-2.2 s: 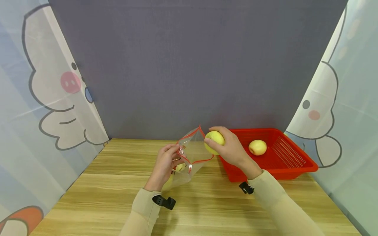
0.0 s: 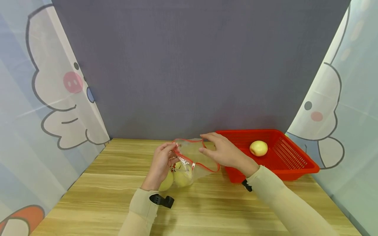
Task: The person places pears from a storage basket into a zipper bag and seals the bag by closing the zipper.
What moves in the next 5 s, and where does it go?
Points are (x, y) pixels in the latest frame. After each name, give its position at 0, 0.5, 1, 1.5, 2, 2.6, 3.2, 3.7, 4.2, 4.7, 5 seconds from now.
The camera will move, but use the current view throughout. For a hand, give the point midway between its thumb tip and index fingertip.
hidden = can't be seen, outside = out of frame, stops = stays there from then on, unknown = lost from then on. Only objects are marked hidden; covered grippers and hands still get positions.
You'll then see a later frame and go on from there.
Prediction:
right hand: (199, 144) (199, 149) (206, 147) (213, 140) (222, 131) (234, 125) (242, 125) (245, 130) (250, 140) (255, 147) (255, 150)

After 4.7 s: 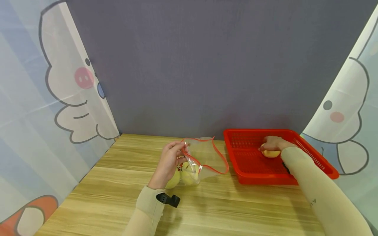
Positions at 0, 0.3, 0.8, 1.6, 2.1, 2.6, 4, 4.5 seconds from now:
yellow pear: (270, 151) (270, 152) (271, 156) (268, 144) (264, 135) (259, 128) (244, 145) (237, 151)
right hand: (265, 147) (266, 150) (265, 155) (262, 142) (261, 134) (256, 130) (241, 148) (233, 152)

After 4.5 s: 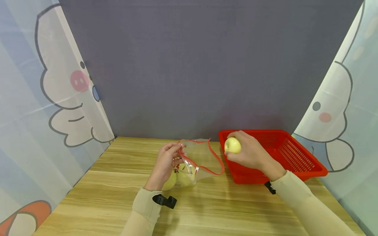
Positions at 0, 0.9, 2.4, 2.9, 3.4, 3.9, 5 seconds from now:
yellow pear: (233, 146) (219, 152) (200, 177) (200, 178) (200, 178) (195, 178) (195, 180)
left hand: (181, 148) (182, 148) (181, 147) (180, 147) (180, 147) (180, 148) (190, 181)
right hand: (228, 150) (213, 154) (205, 152) (208, 149) (204, 153) (205, 146) (207, 144)

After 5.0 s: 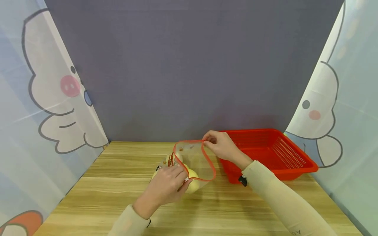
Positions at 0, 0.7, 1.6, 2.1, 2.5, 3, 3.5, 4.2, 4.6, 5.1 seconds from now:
clear zipper bag with red seal: (189, 165) (183, 160) (189, 159) stops
yellow pear: hidden (180, 176) (185, 174) (188, 173) (189, 174) stops
yellow pear: (191, 181) (194, 165) (207, 167) (210, 167) stops
left hand: (186, 182) (167, 145) (156, 133) (158, 133) (157, 133) (155, 134) (156, 139) stops
right hand: (202, 145) (210, 138) (225, 134) (229, 135) (230, 136) (231, 136) (231, 136) (229, 134) (216, 137) (190, 138)

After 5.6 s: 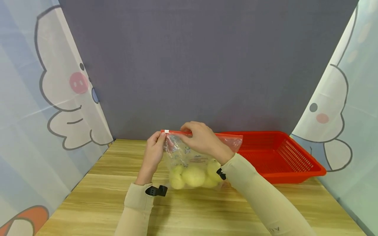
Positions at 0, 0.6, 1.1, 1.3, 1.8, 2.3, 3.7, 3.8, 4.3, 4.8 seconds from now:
right hand: (178, 135) (165, 133) (163, 133) (163, 133) (167, 134) (173, 134) (179, 133) (180, 133) (182, 133) (185, 134)

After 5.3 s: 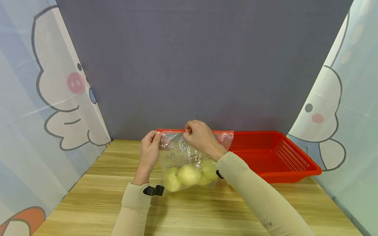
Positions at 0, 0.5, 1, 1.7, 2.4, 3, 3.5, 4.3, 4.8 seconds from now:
right hand: (186, 134) (187, 133) (188, 133) (190, 133) (193, 133) (196, 133) (199, 134) (202, 134) (205, 134)

